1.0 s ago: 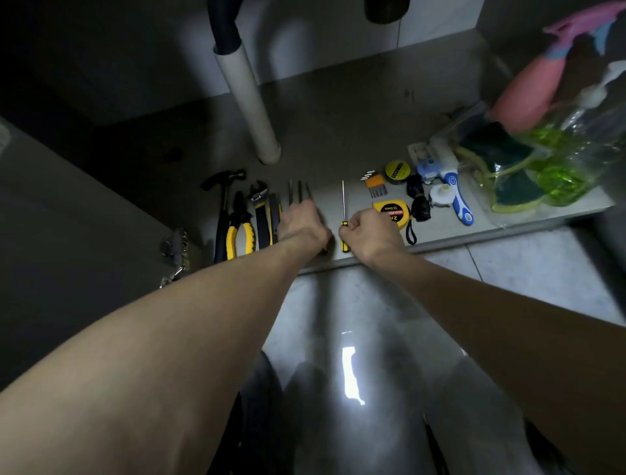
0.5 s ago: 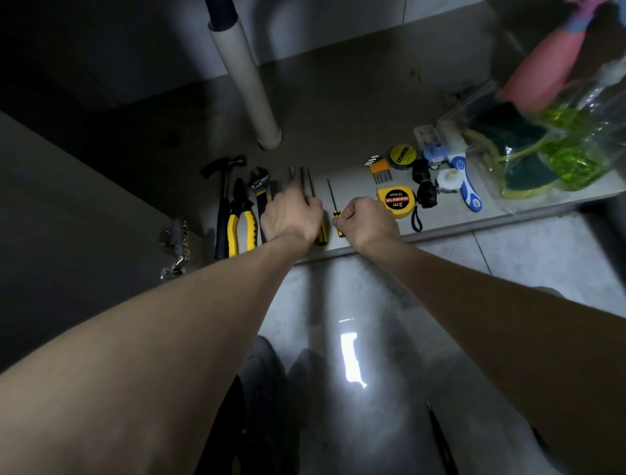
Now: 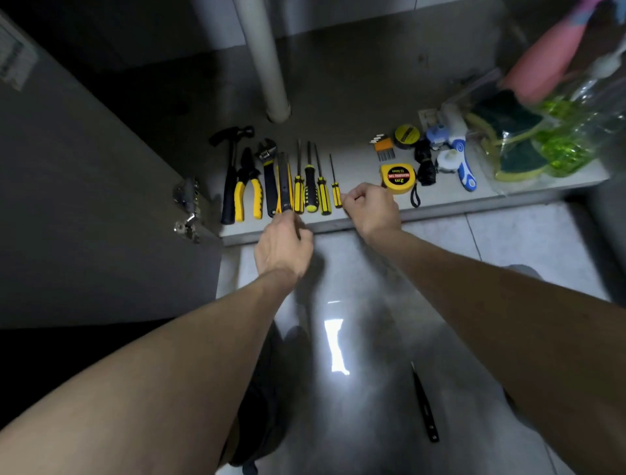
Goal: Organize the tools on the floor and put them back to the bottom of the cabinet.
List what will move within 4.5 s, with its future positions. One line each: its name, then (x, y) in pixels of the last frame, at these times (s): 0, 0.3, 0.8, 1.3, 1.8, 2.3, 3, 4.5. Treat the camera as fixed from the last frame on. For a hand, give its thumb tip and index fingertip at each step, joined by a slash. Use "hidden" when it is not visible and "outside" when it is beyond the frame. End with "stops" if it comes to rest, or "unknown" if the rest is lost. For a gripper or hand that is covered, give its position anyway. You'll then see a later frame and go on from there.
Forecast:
slim black tester pen: (425, 405) (425, 405) (399, 346) (345, 185) (330, 155) (341, 160) (344, 169) (349, 177)
left hand: (300, 226)/(298, 224) (325, 250)/(322, 239) (338, 247)/(337, 234) (327, 193)/(314, 172) (331, 201)/(313, 174) (329, 201)/(311, 175) (323, 208)/(318, 181) (339, 203)/(339, 183)
right hand: (343, 193)/(349, 204) (384, 299)/(394, 311) (389, 339)/(404, 342) (351, 168)/(351, 168) (334, 154)/(340, 161) (345, 158)/(349, 160) (332, 188)/(337, 180) (350, 183)/(357, 178)

